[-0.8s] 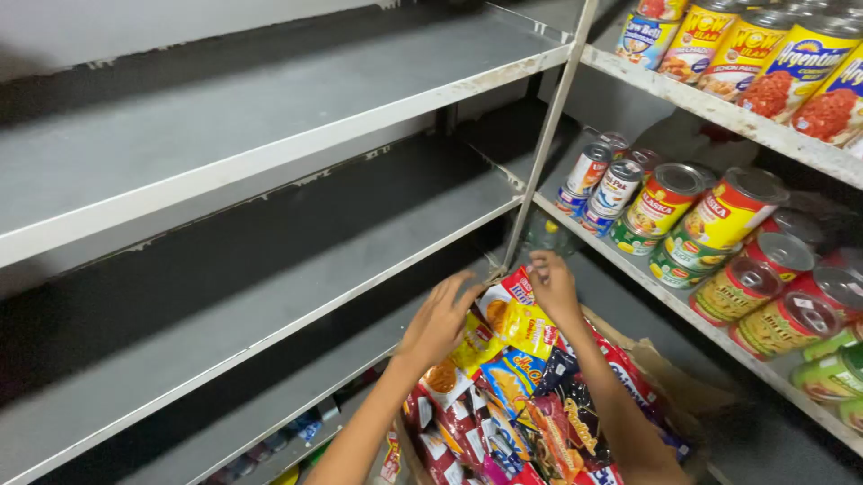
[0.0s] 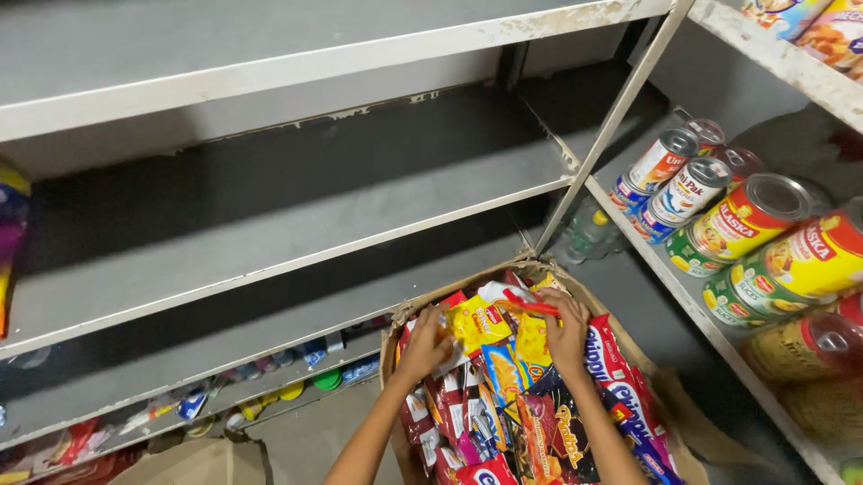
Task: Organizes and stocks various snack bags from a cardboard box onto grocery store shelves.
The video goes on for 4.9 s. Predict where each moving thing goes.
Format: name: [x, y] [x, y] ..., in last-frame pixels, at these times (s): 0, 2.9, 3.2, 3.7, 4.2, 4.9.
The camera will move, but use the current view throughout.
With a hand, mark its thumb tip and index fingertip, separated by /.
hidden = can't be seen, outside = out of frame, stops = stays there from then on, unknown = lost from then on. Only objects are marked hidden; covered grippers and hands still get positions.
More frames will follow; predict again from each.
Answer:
red and white Rinbee cheese sticks bag: [515, 299] hidden outside outside outside outside
left hand: [449, 337]/[446, 307] outside outside outside outside outside

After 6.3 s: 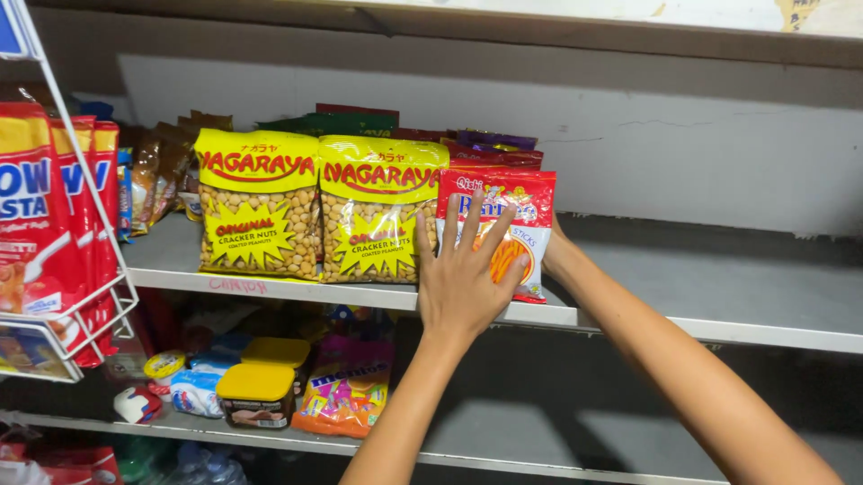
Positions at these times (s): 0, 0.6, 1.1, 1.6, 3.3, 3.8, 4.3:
left hand: [525, 258]/[513, 204] [508, 242]/[495, 193] [508, 238]/[492, 188] [505, 238]/[501, 192] outside unknown
right hand: [521, 186]/[485, 197] [598, 149]/[577, 167] [547, 131]/[511, 146] [592, 142]/[584, 165] outside outside outside

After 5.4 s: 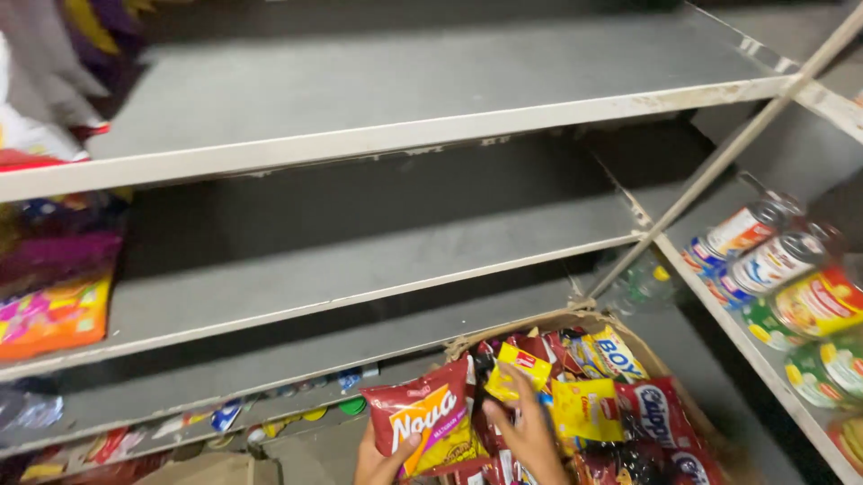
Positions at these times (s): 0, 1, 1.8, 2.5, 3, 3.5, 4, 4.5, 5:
maroon Nova chips bag: [426, 426] [205, 340] [194, 160] [204, 140] [211, 149] stops
maroon Nova chips bag: hidden hidden hidden hidden hidden hidden [576, 346] [558, 351] [579, 358]
small yellow butter cookies packet: [518, 373] hidden hidden hidden hidden [517, 399] [550, 373] [514, 372] [514, 372]
left hand: [417, 439]/[400, 403] [178, 387]/[135, 367] [190, 212]/[146, 178] [197, 204]/[162, 159] [202, 253]/[191, 221] [395, 329]/[404, 310] [538, 386]/[548, 372] [514, 414]/[519, 404] [540, 387]/[521, 338]
right hand: [486, 404]/[502, 365] [265, 347]/[265, 310] [236, 186]/[241, 163] [245, 193]/[227, 172] [270, 227]/[255, 196] [461, 323]/[461, 303] [567, 371]/[586, 345] [576, 353]/[583, 356] [616, 328]/[607, 328]

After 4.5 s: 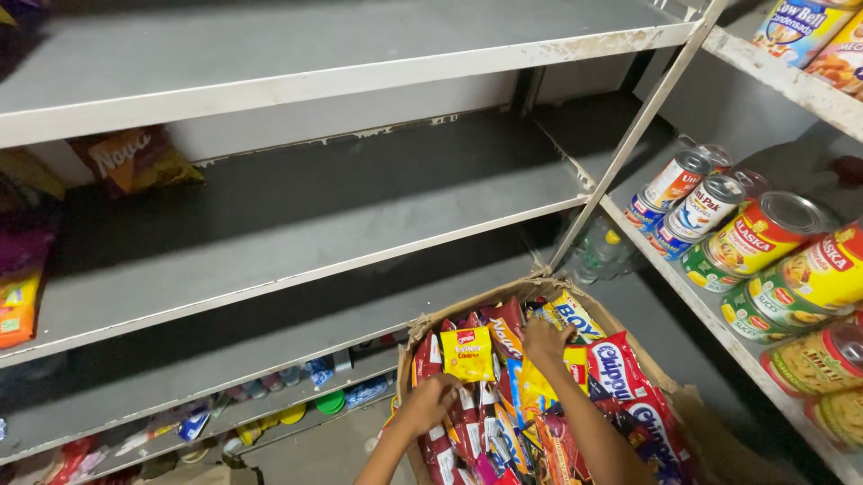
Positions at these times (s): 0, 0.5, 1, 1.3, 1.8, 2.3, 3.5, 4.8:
maroon Nova chips bag: [506, 333] [498, 325] [399, 336] [290, 327] [134, 250] [138, 202] [133, 178] [146, 191]
left hand: [452, 396]/[458, 386] [462, 361]/[440, 314] [363, 390]/[357, 349] [226, 378]/[194, 360] [63, 310]/[29, 290] [104, 256]/[47, 227] [84, 215]/[14, 197] [457, 356]/[455, 336]
right hand: [522, 332]/[530, 335] [530, 293]/[524, 295] [442, 348]/[459, 307] [319, 350]/[323, 315] [149, 281]/[150, 246] [155, 222]/[160, 205] [193, 201]/[202, 164] [465, 383]/[467, 350]

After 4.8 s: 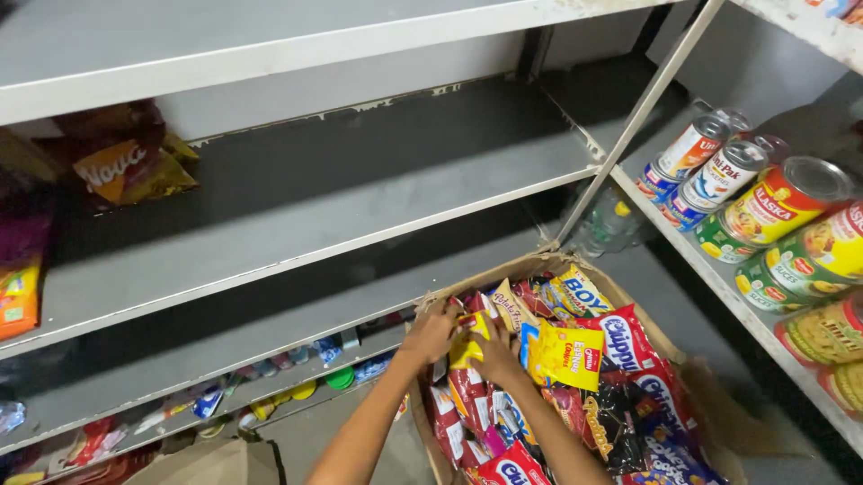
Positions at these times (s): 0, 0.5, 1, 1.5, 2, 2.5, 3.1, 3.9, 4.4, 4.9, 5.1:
maroon Nova chips bag: [479, 307] [487, 307] [496, 310] [410, 302] [393, 360] [422, 367] [98, 320] [118, 210] [106, 191] [119, 181] [119, 181]
black Piattos chips bag: hidden [463, 309] [463, 309] [467, 327] [473, 310] [430, 288] [323, 327] [261, 316] [179, 281] [131, 225] [118, 226]
small yellow butter cookies packet: [469, 339] [468, 397] stops
left hand: [460, 329]/[458, 309] [464, 336]/[462, 320] [475, 329]/[458, 279] [400, 315]/[394, 296] [374, 377]/[379, 341] [389, 375]/[398, 347] [50, 361]/[67, 331] [65, 232]/[57, 216] [63, 220]/[23, 206] outside [73, 261]/[32, 222]
right hand: [469, 356]/[471, 324] [494, 332]/[505, 318] [518, 309]/[521, 306] [468, 329]/[476, 312] [482, 316]/[487, 305] [468, 321]/[470, 283] [331, 356]/[336, 319] [263, 354]/[276, 324] [186, 325]/[197, 293] [142, 252]/[173, 228] [144, 239]/[166, 209]

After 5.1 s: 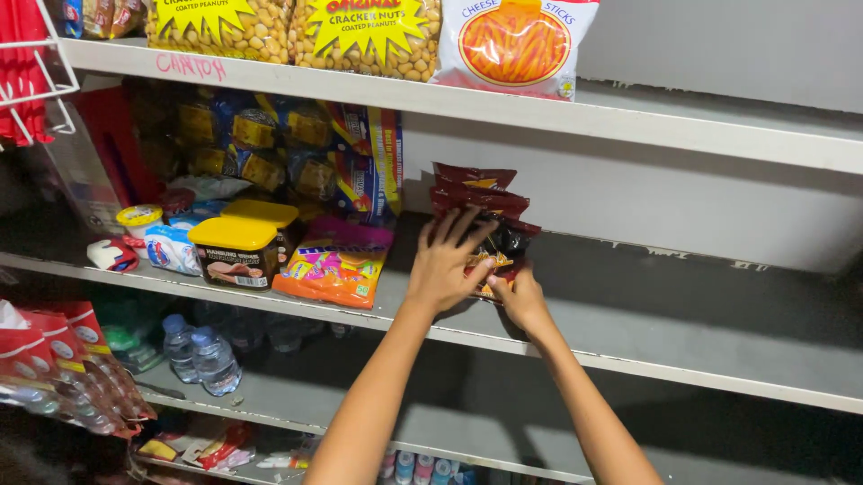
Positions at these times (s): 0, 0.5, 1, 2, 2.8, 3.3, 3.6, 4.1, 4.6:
black Piattos chips bag: [491, 256] [489, 259] [489, 273] [486, 286] stops
left hand: [491, 262]/[492, 222] [497, 273]/[505, 233] [491, 278]/[505, 247] outside outside outside outside outside outside
right hand: [491, 275]/[514, 260] [491, 282]/[510, 261] [532, 297]/[561, 267] outside outside outside outside outside outside

